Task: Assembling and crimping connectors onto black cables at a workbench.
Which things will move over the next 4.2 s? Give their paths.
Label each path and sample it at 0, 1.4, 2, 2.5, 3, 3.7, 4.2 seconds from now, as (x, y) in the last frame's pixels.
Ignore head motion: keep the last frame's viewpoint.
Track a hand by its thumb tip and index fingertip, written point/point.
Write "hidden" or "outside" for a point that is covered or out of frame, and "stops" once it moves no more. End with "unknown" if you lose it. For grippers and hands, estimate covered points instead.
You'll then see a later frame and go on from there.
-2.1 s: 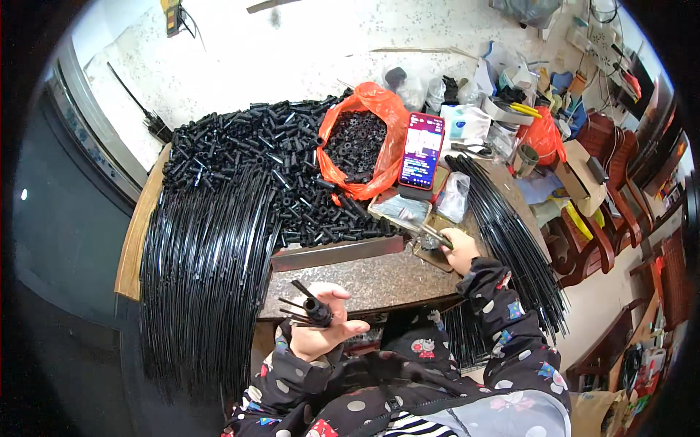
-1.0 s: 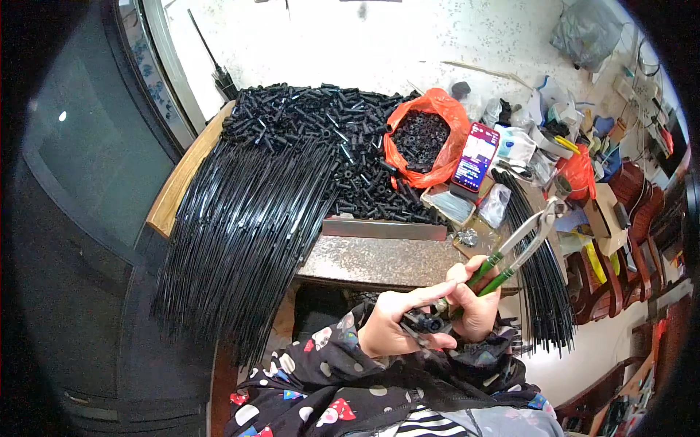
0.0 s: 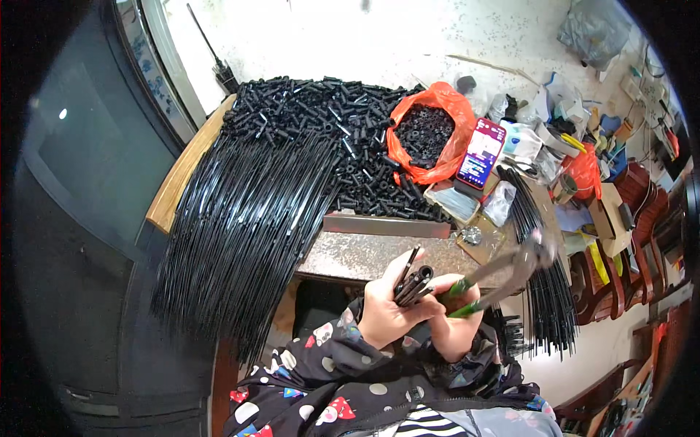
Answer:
green-handled pincers: (499, 279) (430, 307) (428, 278) (444, 260) (452, 261) stops
bundle of black ribs with runner: (412, 286) (381, 264) (359, 258) (286, 269) (485, 297) (418, 279) (417, 272)
left hand: (449, 319)/(428, 266) (428, 291)/(411, 273) (410, 284)/(398, 248) (242, 270)/(254, 272) (364, 297)/(388, 304) (426, 295)/(426, 281) (421, 295)/(423, 278)
right hand: (435, 310)/(445, 298) (448, 342)/(432, 311) (446, 325)/(442, 297) (454, 293)/(467, 277) (615, 288)/(597, 263) (439, 287)/(440, 273) (442, 277)/(441, 262)

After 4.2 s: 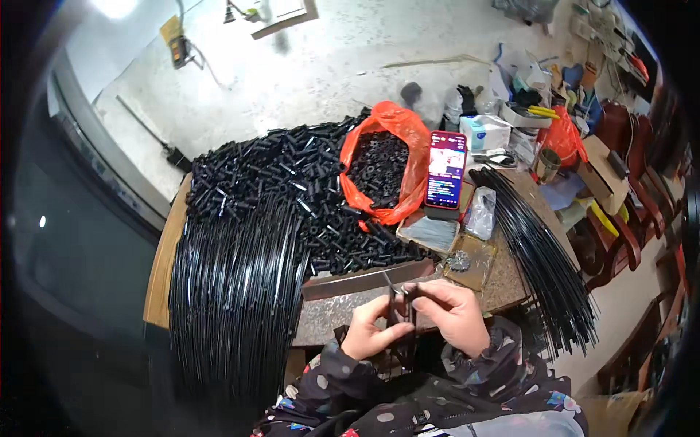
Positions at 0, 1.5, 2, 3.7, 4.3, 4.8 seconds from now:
bundle of black ribs with runner: (402, 315) (388, 336) (403, 320) (381, 360) (405, 336) (413, 335)
black notched plastic hub: hidden hidden hidden (394, 329) (413, 307) (413, 315)
left hand: (415, 334)/(413, 316) (401, 361)/(400, 350) (373, 203)/(374, 194) (381, 351)/(389, 340) (403, 329)/(403, 321) (415, 347)/(410, 326)
right hand: (428, 316)/(423, 301) (414, 314)/(401, 286) (426, 311)/(419, 301) (406, 347)/(408, 330) (431, 327)/(421, 311) (424, 337)/(418, 321)

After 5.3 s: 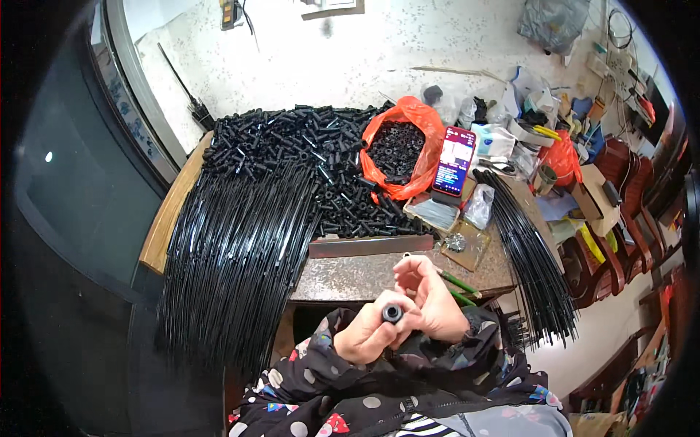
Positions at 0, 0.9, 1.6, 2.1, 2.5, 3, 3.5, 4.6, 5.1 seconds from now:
green-handled pincers: (450, 282) (431, 275) (411, 302) (399, 328) (402, 329) (419, 333) (409, 320) (440, 258) (443, 258)
bundle of black ribs with runner: (392, 321) (324, 304) (339, 292) (353, 292) (349, 291) (365, 295) (361, 291) (341, 307) (352, 305)
black notched plastic hub: (392, 312) (324, 298) (339, 290) (350, 285) (345, 282) (364, 283) (359, 282) (338, 304) (351, 301)
left hand: (397, 333)/(419, 316) (359, 308)/(361, 309) (342, 272)/(366, 252) (377, 289)/(384, 267) (387, 303)/(381, 277) (416, 327)/(400, 283) (414, 306)/(398, 278) (386, 320)/(366, 285) (393, 318)/(379, 290)
right hand: (400, 335)/(411, 277) (448, 318)/(446, 298) (458, 342)/(457, 328) (426, 371)/(412, 355) (427, 383)/(410, 379) (444, 371)/(436, 373) (433, 362)/(412, 346) (471, 275)/(465, 265) (467, 277)/(463, 265)

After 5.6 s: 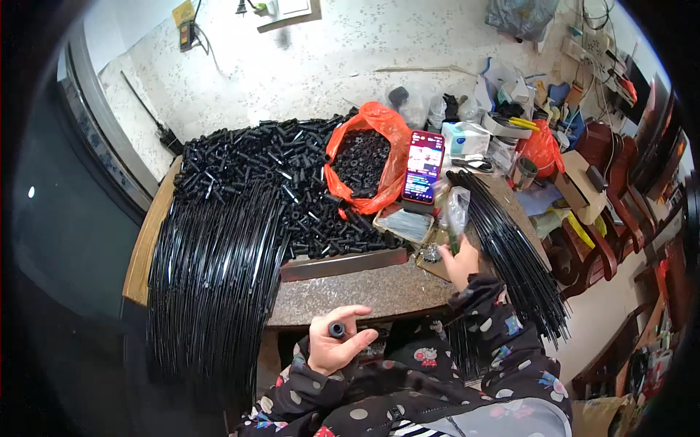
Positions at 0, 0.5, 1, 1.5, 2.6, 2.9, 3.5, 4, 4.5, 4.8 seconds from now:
green-handled pincers: (450, 221) (445, 263) (467, 306) (396, 329) (390, 343) (388, 289) (402, 287) stops
bundle of black ribs with runner: (337, 332) (383, 327) (384, 325) (321, 312) (330, 320) (319, 313) (313, 334) (548, 191) (514, 235) (497, 234)
black notched plastic hub: (336, 329) (385, 317) (387, 314) (327, 301) (334, 309) (322, 307) (162, 319) (498, 97) (457, 176) (447, 174)
left hand: (381, 342)/(376, 320) (429, 334)/(402, 290) (423, 332)/(380, 285) (372, 333)/(354, 282) (368, 317)/(356, 302) (358, 315)/(340, 283) (174, 342)/(184, 286) outside outside outside
right hand: (447, 261)/(454, 251) (409, 326)/(418, 308) (404, 335)/(418, 320) (427, 364)/(417, 359) (408, 369)/(388, 341) (413, 332)/(410, 307) (405, 349)/(403, 310) (558, 259)/(569, 240) (534, 269)/(546, 261) (520, 280)/(530, 259)

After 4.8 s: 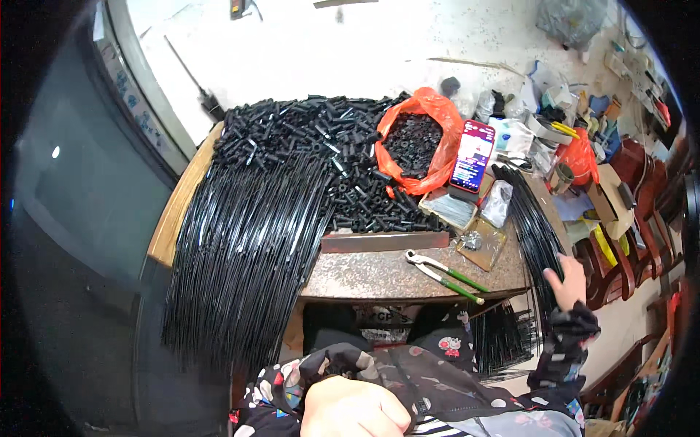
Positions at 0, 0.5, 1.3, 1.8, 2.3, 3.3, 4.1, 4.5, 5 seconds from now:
bunch of loose black ribs: hidden hidden (279, 226) (248, 204) (255, 88) (413, 178) (369, 174) (345, 190) (378, 192)
left hand: outside (315, 278)/(302, 273) (259, 278)/(251, 277) (240, 252)/(235, 254) (276, 139)/(282, 147) (341, 261)/(339, 261) (230, 230)/(233, 234) (377, 217)/(388, 214) (409, 228)/(415, 214)
right hand: (553, 285)/(566, 266) (457, 289)/(448, 276) (455, 314)/(445, 297) (452, 309)/(443, 295) (459, 298)/(450, 282) (442, 282)/(436, 278) (404, 282)/(395, 272) (387, 297)/(399, 274) (414, 317)/(413, 298)

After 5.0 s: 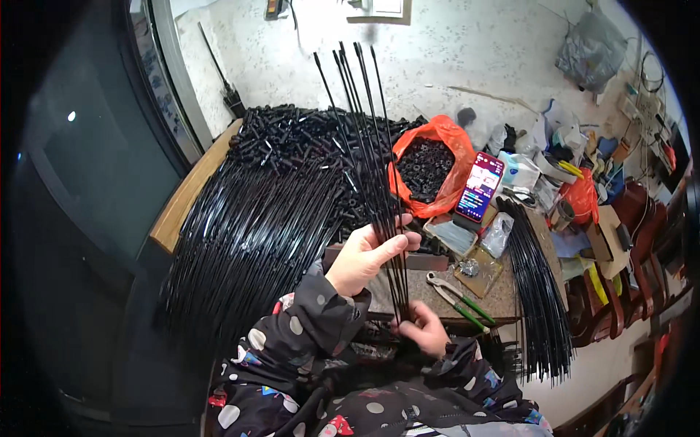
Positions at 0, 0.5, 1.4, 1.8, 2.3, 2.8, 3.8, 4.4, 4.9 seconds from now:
bunch of loose black ribs: (383, 213) (370, 215) (405, 287) (400, 284) (407, 291) (397, 295) (393, 271) (394, 274) (390, 276)
left hand: (410, 250)/(416, 237) (410, 256)/(416, 255) (423, 317)/(431, 310) (407, 333)/(412, 322) (396, 352)/(430, 338) (403, 352)/(420, 342) (401, 335)/(416, 321) (398, 333)/(412, 322) (413, 301)/(419, 293)
right hand: (405, 335)/(405, 317) (474, 267)/(466, 267) (430, 295)/(406, 299) (422, 223)/(420, 226) (462, 269)/(445, 278) (436, 269)/(431, 272) (405, 337)/(388, 309) (451, 261)/(453, 259) (444, 305)/(436, 290)

